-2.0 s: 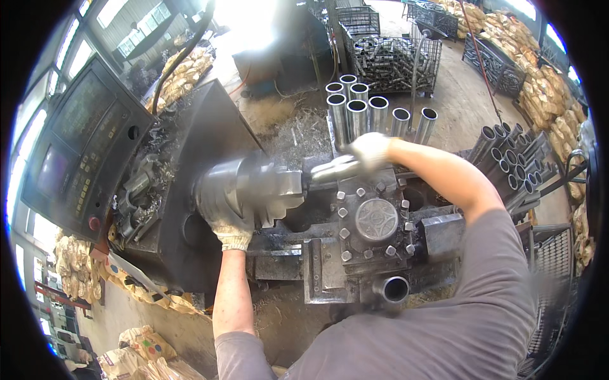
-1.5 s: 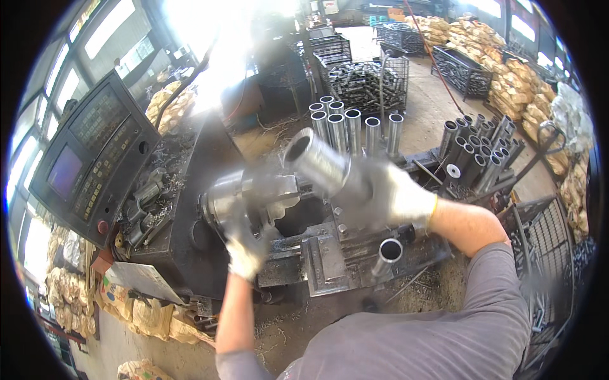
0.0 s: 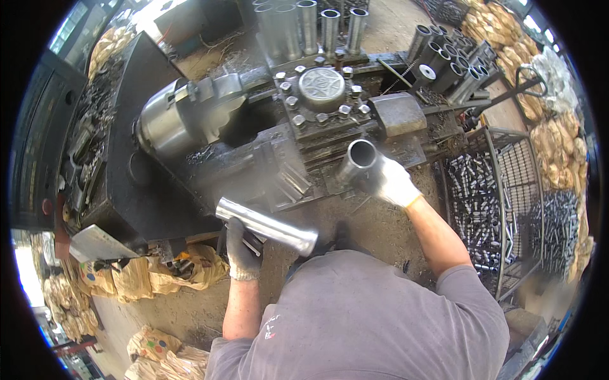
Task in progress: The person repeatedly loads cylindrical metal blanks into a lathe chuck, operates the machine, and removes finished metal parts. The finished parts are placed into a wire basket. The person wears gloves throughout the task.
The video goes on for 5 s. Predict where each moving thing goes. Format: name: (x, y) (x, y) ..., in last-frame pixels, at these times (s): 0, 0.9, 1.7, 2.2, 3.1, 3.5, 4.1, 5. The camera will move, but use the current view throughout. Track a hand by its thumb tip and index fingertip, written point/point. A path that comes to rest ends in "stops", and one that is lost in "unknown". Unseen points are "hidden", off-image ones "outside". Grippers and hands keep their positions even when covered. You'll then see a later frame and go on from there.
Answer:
flared steel tube: (358, 161) (354, 161) (354, 161) (354, 161) (354, 161) (352, 157) outside outside
flared steel tube: (266, 226) (232, 176) (255, 88) (251, 84) (251, 82) (251, 82) hidden hidden
steel half-sleeve clamp: (247, 242) (238, 191) hidden hidden hidden hidden hidden hidden
steel half-sleeve clamp: (291, 180) (240, 174) hidden hidden hidden hidden hidden hidden
left hand: (230, 219)/(246, 205) (207, 186)/(228, 161) (184, 275)/(193, 271) (177, 268)/(182, 267) (204, 237)/(199, 229) (305, 326)/(306, 327) (384, 340)/(384, 340) (466, 340)/(463, 337)
right hand: (356, 181)/(361, 157) (251, 218)/(246, 164) (279, 96)/(277, 86) (264, 74)/(259, 54) (406, 169)/(405, 154) (347, 179)/(348, 160) outside outside

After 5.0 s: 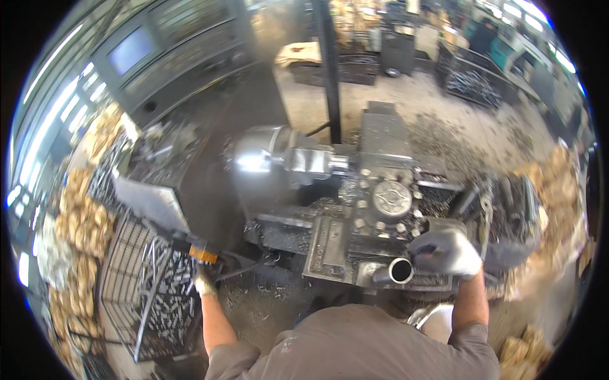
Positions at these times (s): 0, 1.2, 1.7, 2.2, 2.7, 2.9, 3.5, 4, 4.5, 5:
flared steel tube: (392, 273) (392, 273) (392, 273) (392, 273) (392, 273) (392, 273) (326, 288) (300, 213) (353, 160) (339, 165)
flared steel tube: (335, 163) (345, 163) (414, 106) (319, 249) (402, 339) (433, 343) hidden hidden hidden hidden
steel half-sleeve clamp: hidden (325, 169) (421, 124) (320, 262) (295, 263) (302, 263) (308, 282) (292, 221) (349, 163) (321, 166)
steel half-sleeve clamp: hidden (328, 156) (430, 119) (335, 257) (335, 250) (335, 250) (335, 250) (308, 217) (352, 154) (326, 154)
left hand: (208, 258)/(213, 258) (283, 156)/(280, 131) (283, 155)/(279, 130) (326, 240)/(333, 239) (292, 239)/(305, 245) (299, 241)/(317, 245) (307, 251)/(326, 261) (282, 213)/(293, 202) (254, 258)/(260, 253) (199, 264)/(208, 263)
right hand: (418, 261)/(414, 246) (354, 178)/(358, 173) (414, 138)/(427, 116) (319, 284)/(343, 256) (398, 360)/(403, 352) (424, 345)/(429, 348) (332, 285)/(340, 260) (296, 238)/(316, 221) (375, 167)/(371, 153) (360, 182)/(366, 174)

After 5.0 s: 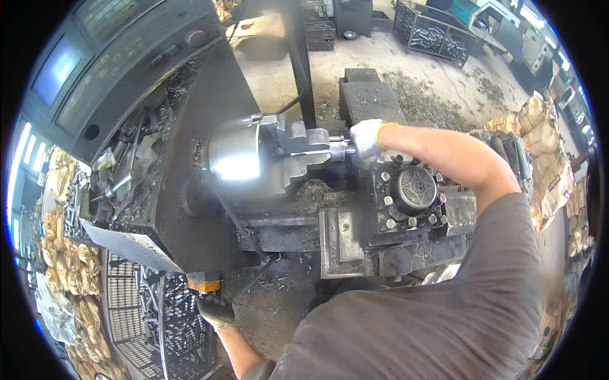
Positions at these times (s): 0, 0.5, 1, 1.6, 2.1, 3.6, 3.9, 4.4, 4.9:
left hand: (197, 293)/(207, 289) (199, 289)/(187, 287) (180, 79)/(151, 58) (317, 371)/(317, 371) (384, 370)/(390, 365) outside outside outside unknown
right hand: (359, 166)/(362, 154) (396, 174)/(392, 149) (384, 277)/(380, 262) (323, 307)/(316, 300) (282, 317)/(284, 313) outside unknown

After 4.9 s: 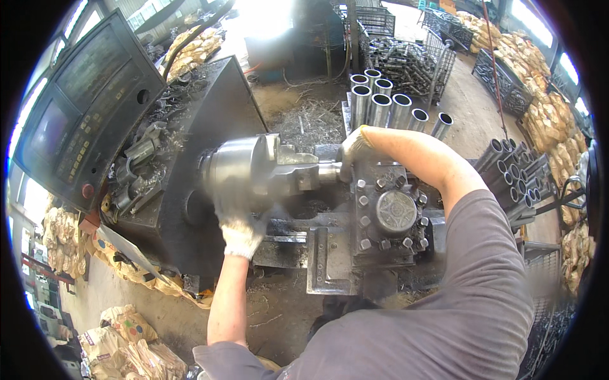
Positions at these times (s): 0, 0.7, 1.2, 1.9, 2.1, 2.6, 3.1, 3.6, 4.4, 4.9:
flared steel tube: (328, 172) (300, 239) (337, 286) (389, 283) stops
flared steel tube: (400, 111) (400, 111) (400, 111) (400, 111) (400, 111) (383, 113) (279, 275) (304, 163) (327, 168) (325, 168)
steel half-sleeve clamp: hidden (320, 237) (313, 294) (293, 299) (292, 305) (280, 290) (269, 275) (316, 179) hidden hidden
steel half-sleeve clamp: hidden (337, 219) (335, 250) (332, 276) (332, 276) (332, 276) (334, 264) (324, 163) hidden hidden
left hand: (266, 212)/(239, 177) (310, 250)/(296, 207) (296, 271)/(322, 270) (269, 279)/(301, 273) (262, 291)/(292, 277) (309, 248)/(271, 206) (250, 252)/(279, 254) (252, 242)/(263, 214) (190, 301)/(205, 304) (190, 301)/(191, 301)
right hand: (343, 178)/(341, 179) (353, 251)/(356, 217) (343, 318)/(341, 299) (428, 180)/(418, 171) (393, 176)/(393, 174) (381, 128)/(390, 115) (325, 279)/(334, 269) (334, 198)/(322, 139) (331, 188)/(336, 182) (370, 163)/(374, 142)

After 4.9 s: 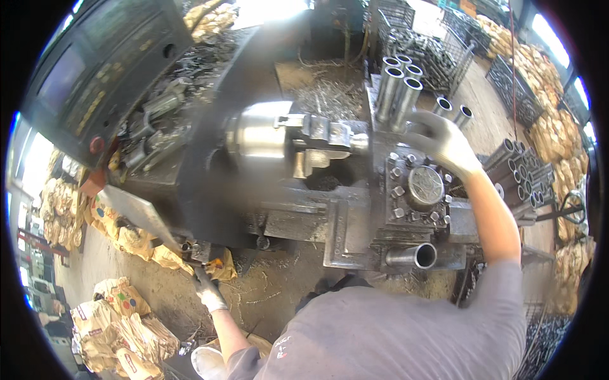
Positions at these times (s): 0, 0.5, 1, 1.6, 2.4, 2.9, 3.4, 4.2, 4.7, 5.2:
flared steel tube: (411, 256) (411, 256) (414, 257) outside outside stops
left hand: (196, 268)/(197, 268) (140, 109)/(123, 95) (312, 338)/(306, 333) outside outside outside outside unknown
right hand: (409, 139)/(412, 120) (468, 266)/(471, 250) (417, 267)/(425, 237) outside outside outside unknown

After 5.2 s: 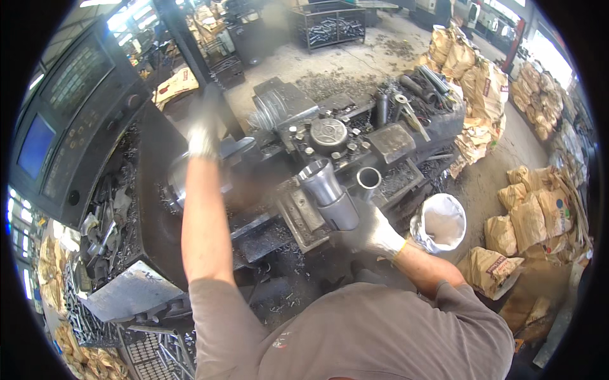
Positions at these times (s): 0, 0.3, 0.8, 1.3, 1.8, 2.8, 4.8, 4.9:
flared steel tube: (326, 193) (320, 216) (431, 228) hidden hidden hidden hidden hidden
flared steel tube: (365, 185) (365, 185) (365, 185) (347, 220) (256, 204) (264, 148) hidden hidden
steel half-sleeve clamp: (339, 213) (319, 232) (294, 255) (313, 258) (266, 215) (258, 160) hidden hidden
steel half-sleeve clamp: (348, 205) (329, 220) (310, 210) (310, 210) (274, 200) (252, 150) hidden hidden
left hand: (215, 86)/(216, 86) (317, 213)/(310, 205) (268, 237)/(293, 227) (289, 236)/(311, 234) (251, 209)/(255, 198) (212, 332)/(224, 327) (497, 331)/(503, 327) (505, 318)/(512, 313)
right hand: (329, 237)/(338, 210) (330, 247)/(338, 208) (444, 252)/(445, 247) (346, 232)/(334, 206) (273, 220)/(278, 202) (291, 150)/(290, 140) outside outside

